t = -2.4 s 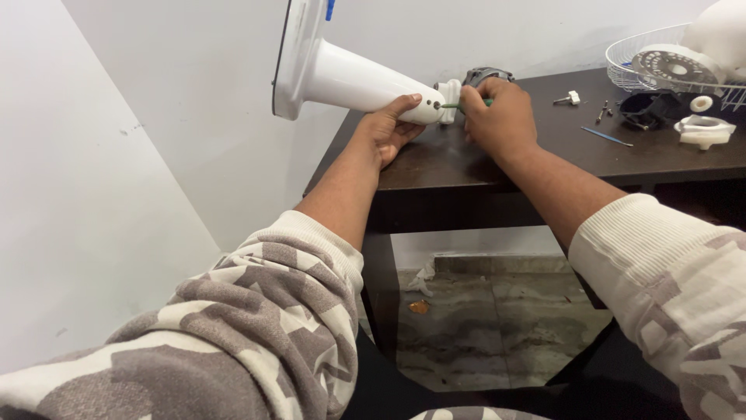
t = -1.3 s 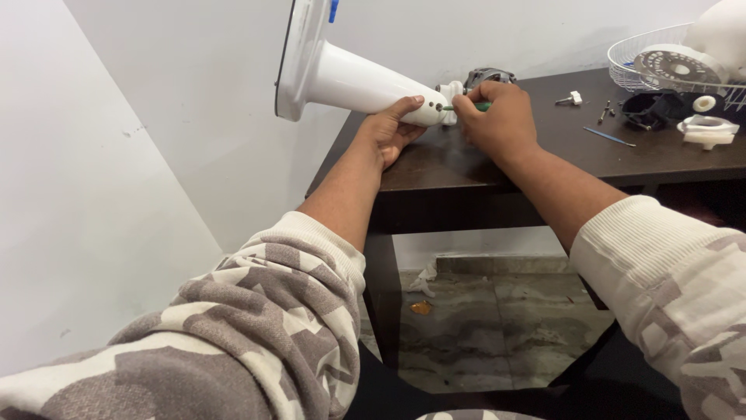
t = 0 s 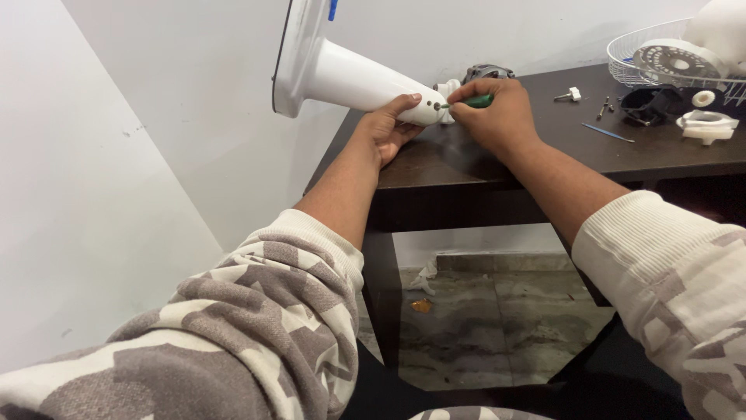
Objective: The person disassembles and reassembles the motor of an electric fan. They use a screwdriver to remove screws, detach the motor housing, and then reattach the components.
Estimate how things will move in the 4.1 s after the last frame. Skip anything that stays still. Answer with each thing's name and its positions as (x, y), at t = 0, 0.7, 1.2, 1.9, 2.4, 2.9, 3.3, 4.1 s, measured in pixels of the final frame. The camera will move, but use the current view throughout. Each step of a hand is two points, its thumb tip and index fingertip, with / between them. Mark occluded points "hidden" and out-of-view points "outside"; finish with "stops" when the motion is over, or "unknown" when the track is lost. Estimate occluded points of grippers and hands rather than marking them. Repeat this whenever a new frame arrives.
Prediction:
green-handled screwdriver: (469, 103) (468, 102) (468, 103) (469, 101) (479, 94) (468, 113) (439, 136) (439, 136)
left hand: (418, 97)/(408, 102) (417, 96)/(410, 100) (417, 96)/(410, 101) (416, 95)/(410, 99) (415, 93)/(409, 96) (410, 87)/(402, 94) (408, 84)/(398, 94) (415, 87)/(406, 89)
right hand: (452, 104)/(454, 103) (455, 94)/(460, 107) (455, 97)/(457, 106) (458, 91)/(462, 104) (473, 81)/(472, 98) (459, 114)/(467, 115) (474, 94)/(483, 100) (516, 88)/(499, 100)

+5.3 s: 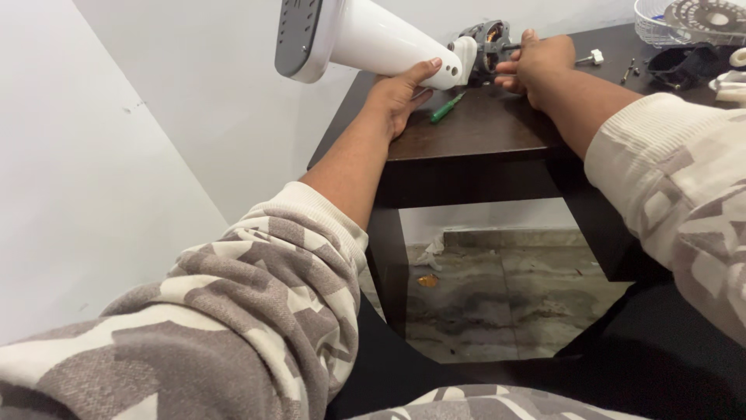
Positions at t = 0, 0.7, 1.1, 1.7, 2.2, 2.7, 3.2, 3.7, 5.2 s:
white fan stand with motor: (373, 40) (358, 48) (356, 49) (353, 52) (353, 53) (353, 57) (350, 56) (356, 47) (357, 43)
left hand: (437, 66)/(418, 60) (423, 52)/(407, 61) (420, 52)/(405, 60) (415, 52)/(403, 64) (413, 55)/(409, 61) (413, 57)/(402, 67) (412, 60)/(405, 63) (420, 65)/(411, 58) (436, 59)/(430, 61)
right hand: (530, 28)/(515, 57) (502, 73)/(499, 64) (489, 88)/(510, 82) (530, 85)/(569, 79) (548, 82)/(576, 79) (548, 77)/(586, 74) (556, 40)/(553, 37) (438, 79)/(449, 56) (440, 76)/(453, 55)

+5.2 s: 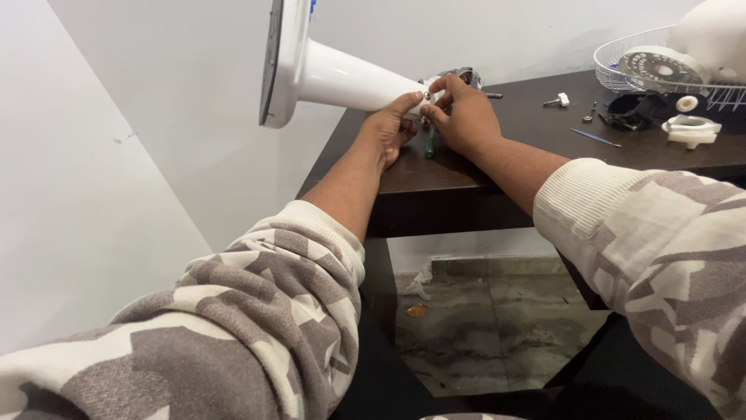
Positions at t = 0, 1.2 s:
white fan stand with motor: (347, 79) (363, 72)
right hand: (424, 110)/(436, 91) (438, 95)/(444, 98)

